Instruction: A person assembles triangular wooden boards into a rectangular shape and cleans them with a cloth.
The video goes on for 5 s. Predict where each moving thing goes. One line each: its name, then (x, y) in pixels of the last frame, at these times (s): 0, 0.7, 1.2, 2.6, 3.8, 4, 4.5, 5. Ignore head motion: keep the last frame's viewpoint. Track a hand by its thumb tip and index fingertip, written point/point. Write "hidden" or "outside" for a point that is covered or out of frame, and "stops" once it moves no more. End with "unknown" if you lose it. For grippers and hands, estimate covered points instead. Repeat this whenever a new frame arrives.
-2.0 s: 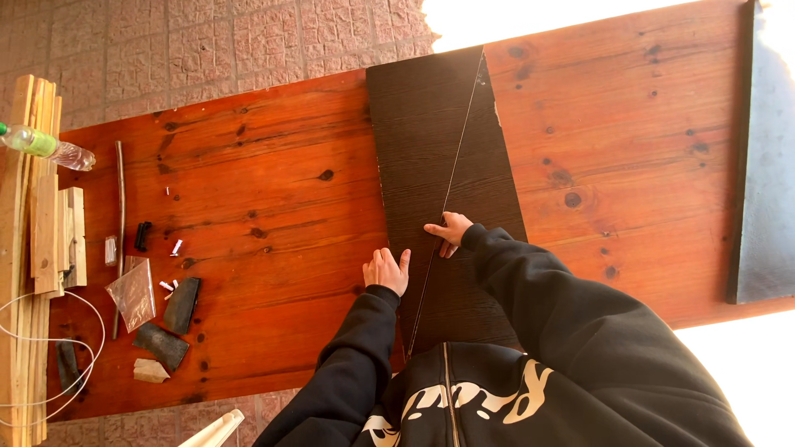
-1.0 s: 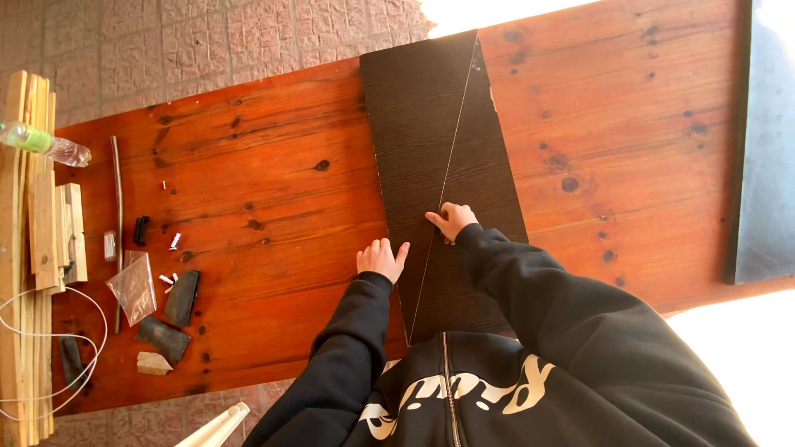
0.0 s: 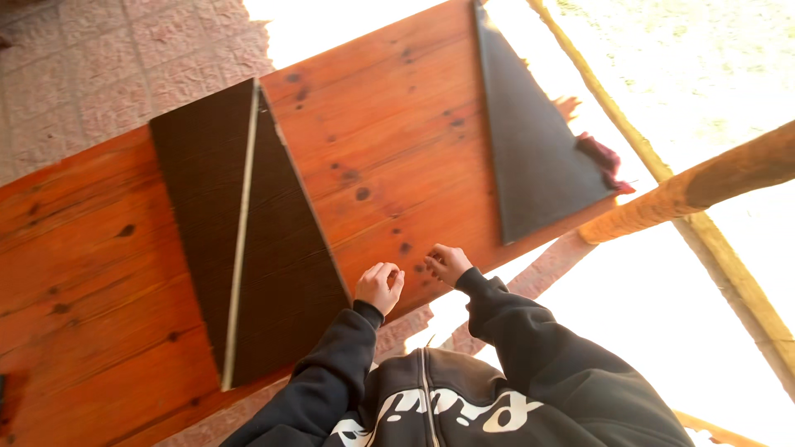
dark triangular wooden board: (537, 151) (537, 151) (537, 151) (526, 138) (370, 239) (345, 234) (308, 243) (292, 257)
left hand: (403, 273)/(398, 276) (495, 198)/(486, 192) (514, 171)/(488, 163) (511, 136)/(496, 164) (344, 290)/(330, 303) (319, 285)/(297, 290) (248, 289)/(219, 287) (225, 301)/(198, 298)
right hand: (425, 259)/(427, 260) (536, 196)/(534, 198) (565, 138)/(567, 137) (559, 133)/(562, 120) (399, 227)/(401, 237) (373, 223)/(376, 231) (349, 228)/(353, 239) (329, 238)/(336, 248)

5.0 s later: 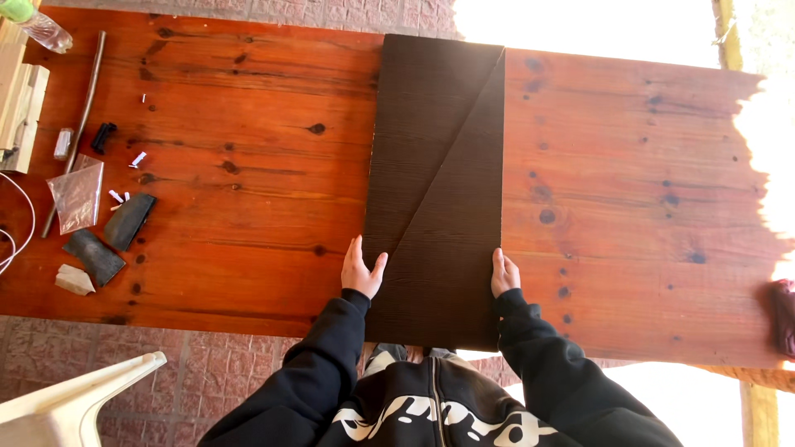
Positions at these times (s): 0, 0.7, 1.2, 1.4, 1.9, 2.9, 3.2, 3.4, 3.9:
left hand: (385, 254)/(359, 236) (394, 259)/(359, 234) (394, 260)/(361, 232) (393, 261)/(361, 232) (393, 262)/(362, 233) (392, 262)/(361, 233) (392, 262)/(361, 233) (396, 265)/(365, 231) (437, 294)/(418, 256)
right hand: (494, 246)/(486, 254) (486, 245)/(495, 265) (489, 249)/(497, 266) (491, 250)/(497, 268) (492, 251)/(500, 269) (489, 249)/(501, 268) (489, 248)/(500, 268) (480, 252)/(498, 246) (466, 277)/(477, 256)

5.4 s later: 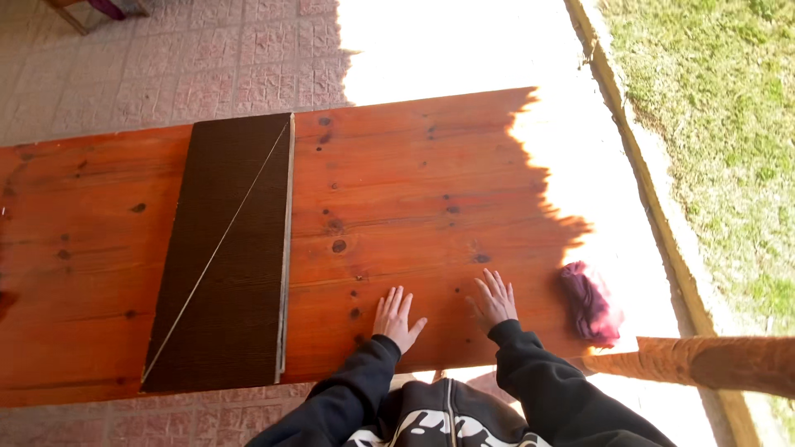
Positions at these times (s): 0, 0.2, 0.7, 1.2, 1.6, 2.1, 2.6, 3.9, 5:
dark triangular wooden board: (242, 286) (242, 286) (242, 286) (242, 286) (242, 286) (242, 286) (242, 286) (242, 286) (271, 285)
left hand: (426, 321)/(411, 294) (430, 325)/(413, 296) (433, 327)/(418, 298) (431, 335)/(418, 307) (430, 335)/(418, 308) (429, 336)/(417, 309) (426, 332)/(416, 308) (190, 338)/(189, 331) (216, 321)/(205, 304)
right hand: (466, 298)/(474, 278) (474, 308)/(481, 284) (480, 317)/(484, 292) (480, 314)/(484, 292) (482, 313)/(485, 292) (481, 313)/(484, 293) (481, 312)/(484, 292) (280, 284)/(304, 271) (315, 272)/(331, 280)

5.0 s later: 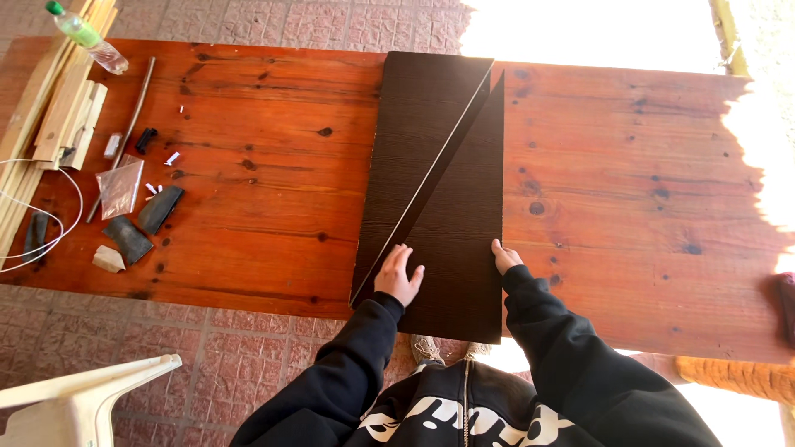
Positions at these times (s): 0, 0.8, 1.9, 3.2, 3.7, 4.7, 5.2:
dark triangular wooden board: (453, 242) (539, 265) (676, 272) (741, 253) (738, 257) (734, 259) (731, 259)
left hand: (422, 267)/(411, 249) (518, 265)/(485, 257) (663, 254)/(621, 257) (743, 251)/(691, 257) (739, 261)/(681, 258) (708, 309)/(687, 301) (743, 352)/(735, 336)
right hand: (489, 238)/(493, 249) (594, 255)/(583, 263) (729, 282)/(745, 273) (743, 306)/(753, 280) (744, 307)/(756, 280) (741, 307)/(756, 282) (794, 340)/outside

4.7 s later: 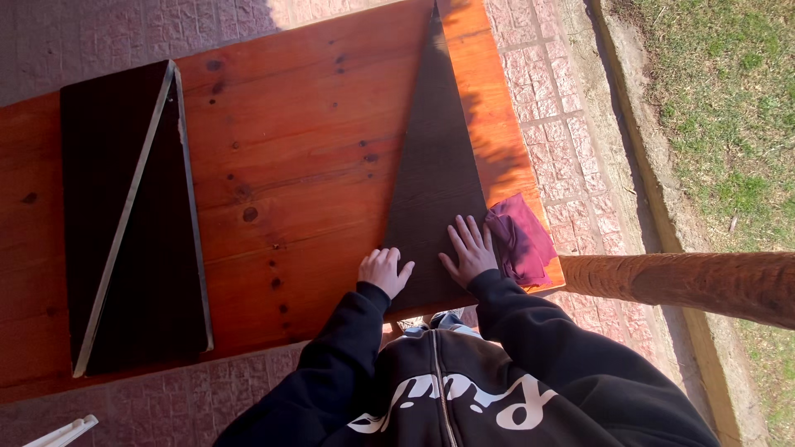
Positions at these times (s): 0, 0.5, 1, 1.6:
maroon cloth: (520, 241) (520, 241) (513, 224) (481, 254)
left hand: (412, 267)/(397, 263) (447, 299)/(438, 286) (483, 274)/(476, 256) (472, 292)/(460, 272)
right hand: (439, 255)/(448, 227) (480, 276)/(484, 266) (509, 248)/(521, 217) (485, 284)/(471, 260)

